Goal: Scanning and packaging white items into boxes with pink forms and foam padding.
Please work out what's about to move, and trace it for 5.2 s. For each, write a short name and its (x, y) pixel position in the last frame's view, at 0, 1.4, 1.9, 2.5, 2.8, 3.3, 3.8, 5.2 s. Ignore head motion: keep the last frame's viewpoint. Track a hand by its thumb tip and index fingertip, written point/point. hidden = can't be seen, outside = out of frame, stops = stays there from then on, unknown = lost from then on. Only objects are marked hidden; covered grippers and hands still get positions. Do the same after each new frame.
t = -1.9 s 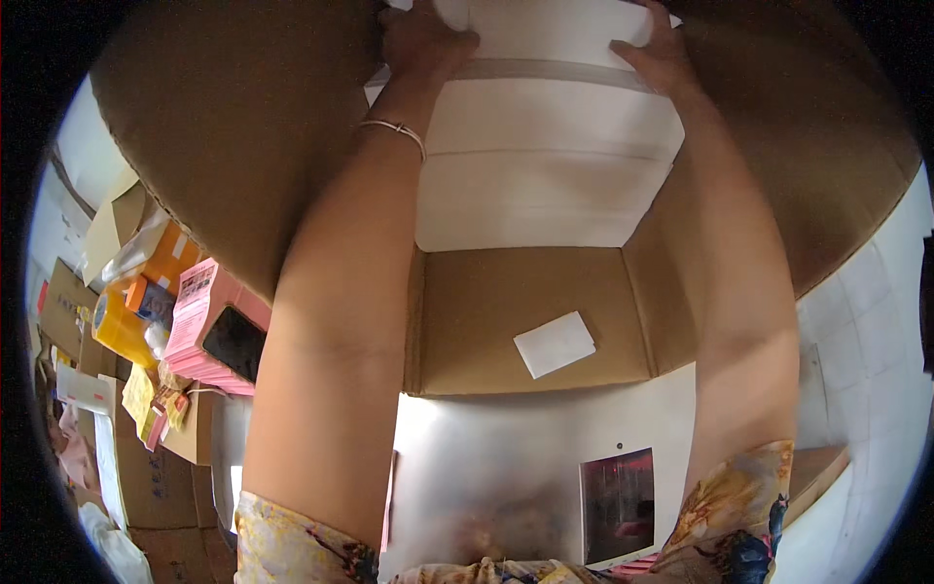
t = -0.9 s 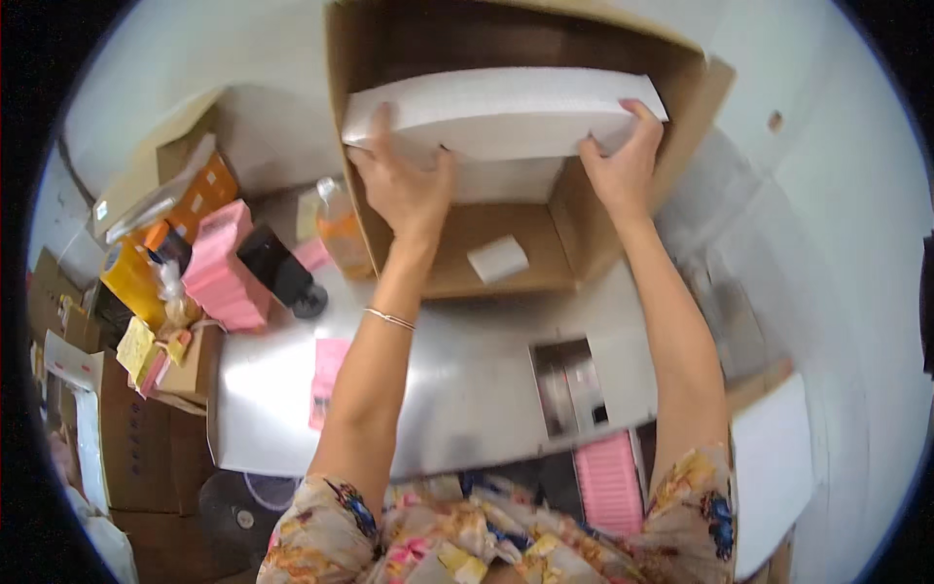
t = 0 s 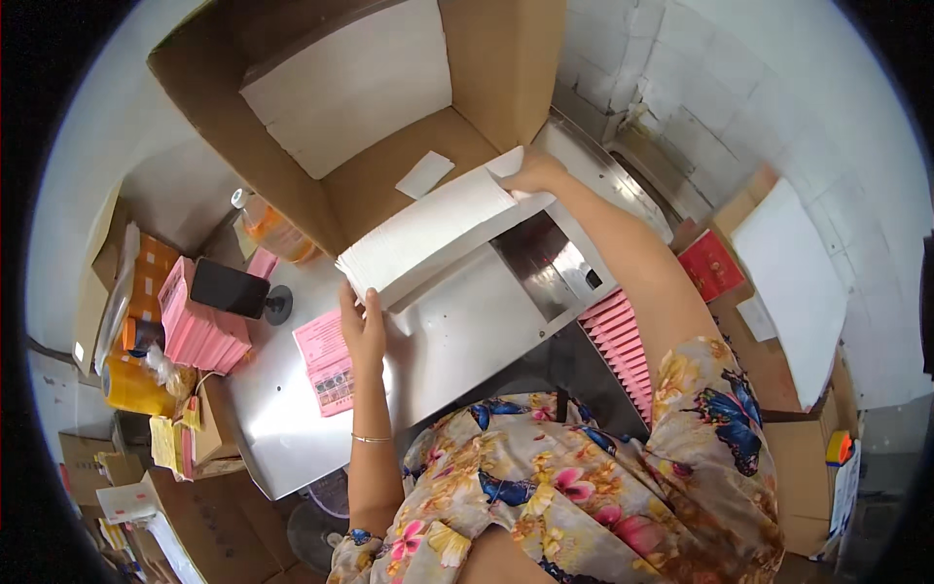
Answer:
long stack of white tissues: (435, 231) (436, 231) (440, 231) (423, 239) (407, 248) (411, 244) (409, 242) (622, 207)
short stack of white tissues: hidden hidden hidden (511, 193) (568, 203) (592, 189) (566, 157) (566, 157)
left hand: (370, 290)/(349, 280) (359, 290)/(362, 280) (368, 292)/(372, 277) (376, 288)/(377, 274) (361, 289)/(369, 277) (353, 288)/(358, 277) (341, 265)/(354, 273) (628, 257)/(591, 202)
right hand: (495, 186)/(520, 157) (538, 184)/(547, 191) (523, 150)/(524, 168) (491, 195)/(497, 172) (577, 200)/(570, 186) (612, 207)/(588, 176) (486, 185)/(487, 170) (647, 226)/(622, 171)

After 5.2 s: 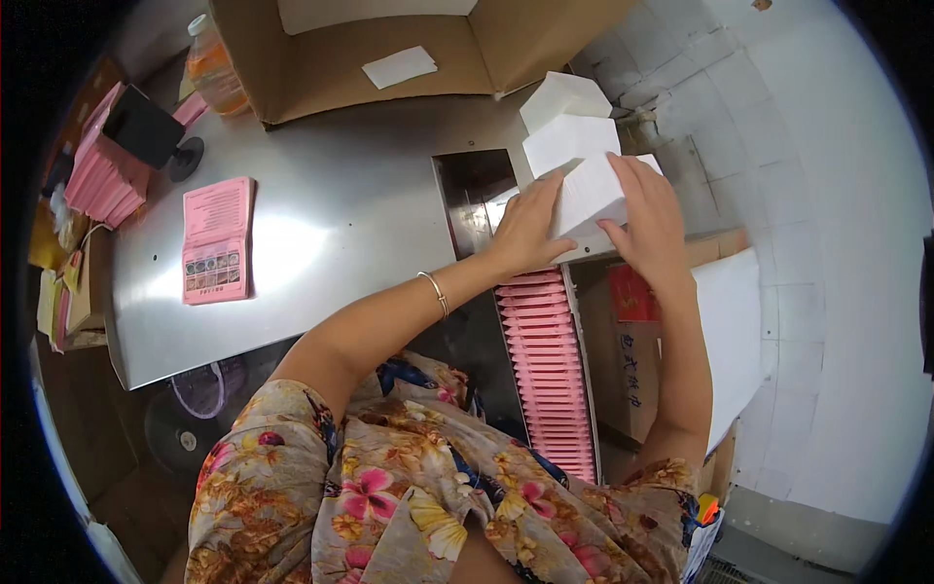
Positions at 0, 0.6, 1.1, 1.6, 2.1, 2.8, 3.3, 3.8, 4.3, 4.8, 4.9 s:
long stack of white tissues: (595, 190) (595, 205) (586, 154) stops
short stack of white tissues: hidden (658, 189) (687, 218) (573, 226) (578, 219) stops
pink printed wrapper: hidden hidden hidden (223, 233) (307, 217) (361, 244) (366, 241) (415, 235) (404, 229) (391, 270) (390, 269)
thin bundle of white tissues: hidden hidden hidden hidden hidden (587, 219) (607, 214) (435, 237) (395, 237) hidden hidden
left hand: (572, 242)/(562, 170) (577, 241)/(568, 179) (568, 190)/(554, 132) (221, 229)/(222, 199) (309, 249)/(310, 238) (336, 275)/(345, 235) (351, 280)/(350, 231) (410, 284)/(415, 223) (392, 243)/(388, 227) (380, 288)/(385, 267) (368, 292)/(375, 262)
right hand: (610, 221)/(617, 154) (655, 218)/(689, 167) (681, 238)/(735, 215) (567, 254)/(581, 204) (589, 232)/(595, 213) (581, 227)/(596, 210) (613, 224)/(620, 196) (426, 246)/(411, 229) (563, 215)/(568, 193) (585, 225)/(590, 202) (607, 224)/(610, 195)

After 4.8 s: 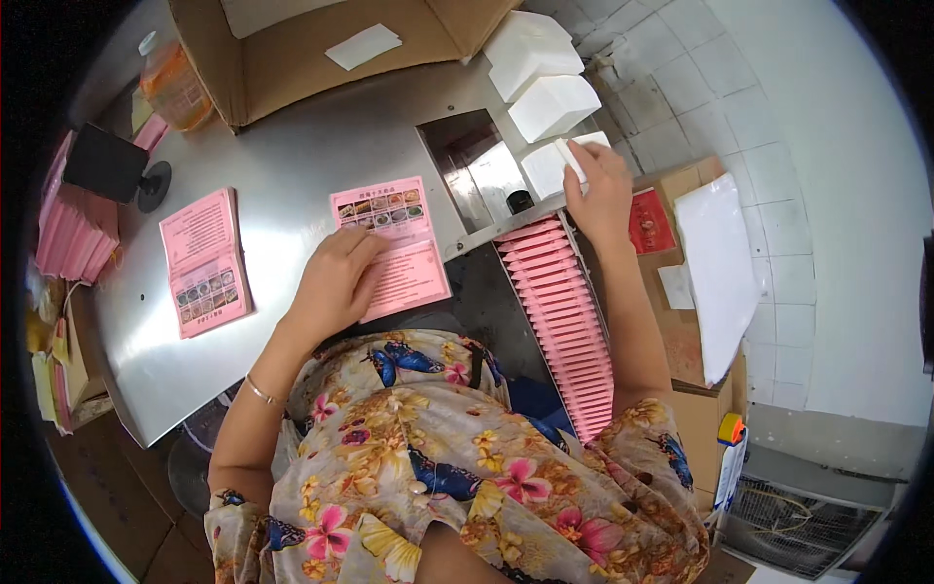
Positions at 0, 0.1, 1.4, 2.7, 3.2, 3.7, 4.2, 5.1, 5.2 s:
pink printed wrapper: (390, 247) (389, 246) (504, 179) hidden hidden hidden hidden hidden hidden
pink printed wrapper: hidden hidden (323, 203) (373, 209) (383, 239) (401, 220) (396, 211) (437, 177) (453, 183)
thin bundle of white tissues: hidden hidden hidden hidden (557, 160) (452, 231) (422, 207) hidden hidden
left hand: (383, 267)/(383, 245) (372, 274)/(373, 242) (319, 236)/(318, 232) (378, 242)/(375, 195) (394, 252)/(399, 229) (389, 252)/(380, 210) (396, 254)/(382, 198) (221, 264)/(211, 221) (191, 288)/(187, 265)
right hand: (571, 167)/(572, 145) (591, 163)/(590, 135) (566, 163)/(577, 143) (403, 232)/(395, 214) (554, 175)/(557, 158) (471, 225)/(443, 210) (444, 222)/(423, 193) (456, 186)/(448, 178) (477, 197)/(463, 183)

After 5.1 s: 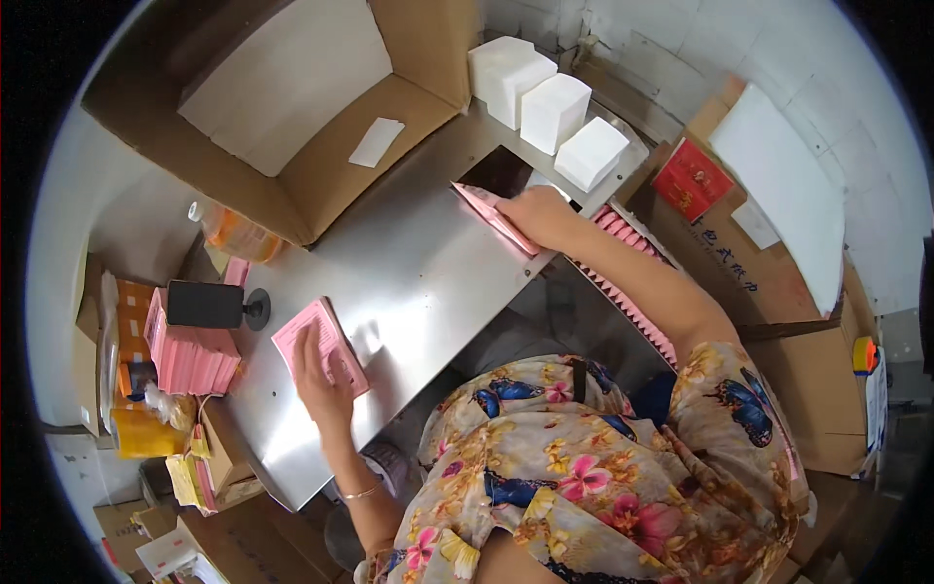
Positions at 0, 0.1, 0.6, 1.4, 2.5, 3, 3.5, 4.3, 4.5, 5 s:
pink printed wrapper: (496, 219) (509, 219) (545, 198) hidden hidden hidden hidden hidden hidden hidden
pink printed wrapper: (321, 350) (321, 353) (453, 302) (460, 246) (470, 279) (467, 242) (480, 233) (471, 233) (472, 232) (465, 244)
thin bundle of white tissues: hidden hidden hidden hidden (590, 143) (558, 163) (520, 188) hidden hidden hidden
left hand: (333, 351)/(314, 322) (315, 377)/(306, 360) (449, 323)/(451, 306) (487, 301)/(451, 251) (462, 311)/(451, 277) (507, 270)/(463, 226) (504, 255)/(472, 227) (500, 254)/(457, 213) (506, 255)/(471, 217) (493, 422)/(471, 389)
right hand: (513, 220)/(504, 216) (531, 223)/(515, 216) (577, 168)/(571, 153) (461, 264)/(450, 254) (595, 154)/(583, 132) (495, 249)/(470, 247) (532, 202)/(505, 180) (511, 257)/(477, 231) (506, 240)/(486, 224) (467, 289)/(443, 257)

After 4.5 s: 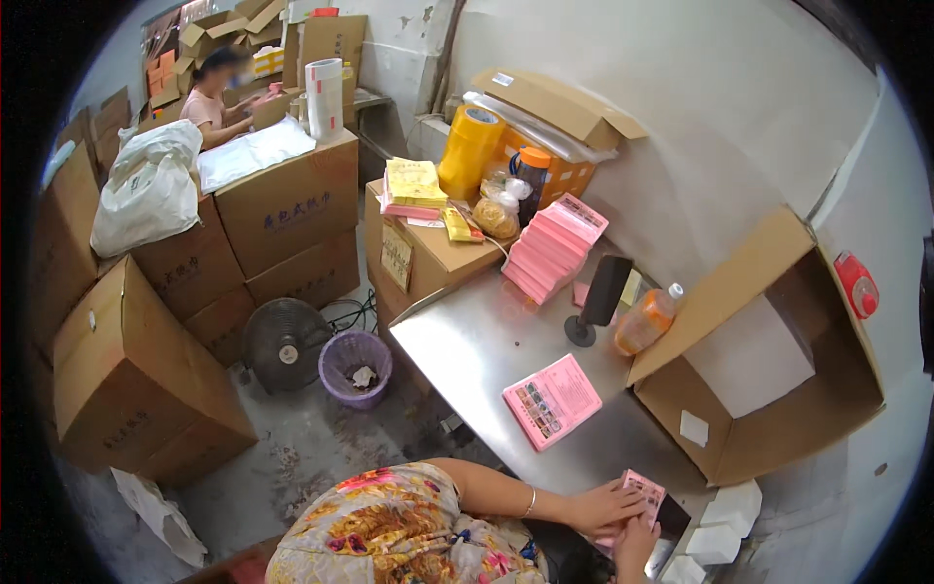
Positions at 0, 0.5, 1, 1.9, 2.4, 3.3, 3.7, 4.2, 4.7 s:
pink printed wrapper: (630, 508) (626, 506) (650, 510) hidden hidden hidden hidden hidden hidden
pink printed wrapper: (552, 401) (552, 401) (552, 401) (562, 389) (587, 502) (602, 512) (600, 521) (608, 525) (624, 522)
thin bundle of white tissues: hidden hidden hidden (677, 569) (690, 580) (602, 513) hidden hidden hidden
thin bundle of white tissues: hidden hidden hidden hidden hidden hidden (668, 573) (590, 559) hidden
left hand: (614, 534)/(646, 508) (582, 563)/(618, 549) outside (548, 386)/(551, 384) (573, 506)/(591, 502) (604, 516)/(606, 502) (601, 518)/(606, 508) (586, 526)/(618, 515) (588, 516)/(631, 503)
right hand: (618, 530)/(629, 514) (590, 509)/(616, 490) (637, 517)/(653, 509) (674, 572)/(682, 566) (681, 575)/(696, 563) (664, 561)/(676, 551) (664, 574)/(672, 569) (613, 559)/(619, 544) (628, 528)/(630, 521)

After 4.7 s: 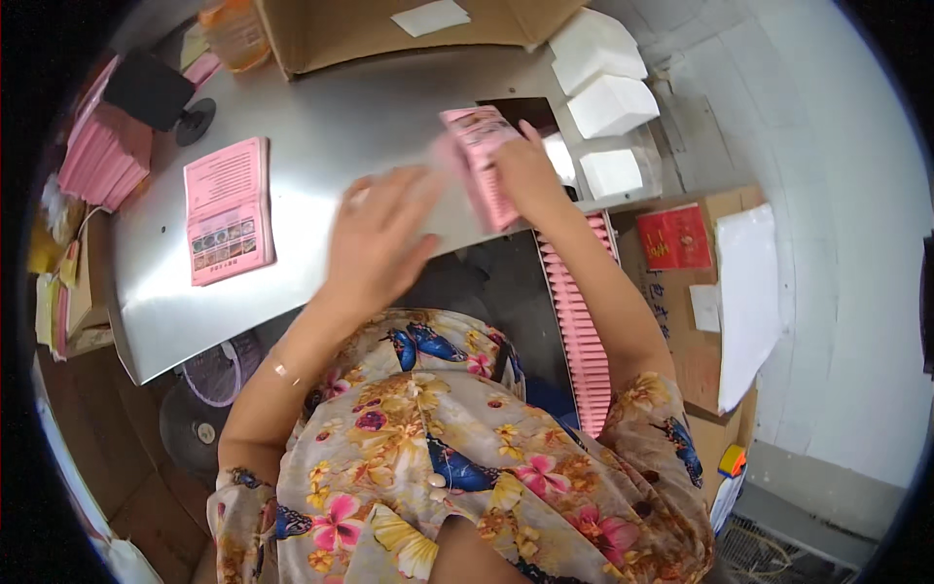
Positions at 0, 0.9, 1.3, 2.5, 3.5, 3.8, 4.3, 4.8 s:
short stack of white tissues: (611, 172) (611, 172) (611, 172) (611, 172) (611, 172) (606, 173) (691, 117) (619, 89)
pink printed wrapper: (229, 209) (408, 194) (441, 179) (431, 195) (470, 160) (500, 161) (542, 165) hidden
thin bundle of white tissues: hidden (603, 171) (478, 225) hidden hidden hidden hidden hidden
left hand: (419, 234)/(432, 174) (386, 222)/(391, 190) (439, 223)/(436, 170) (412, 220)/(418, 194) (464, 210)/(476, 155) (440, 188)/(437, 168) (435, 194)/(434, 179) (438, 199)/(440, 181)
right hand: (494, 168)/(490, 159) (607, 174)/(609, 151) (500, 208)/(473, 190) (599, 180)/(607, 162) (472, 165)/(457, 144) (569, 183)/(566, 163) (684, 134)/(688, 115) (614, 102)/(617, 86)

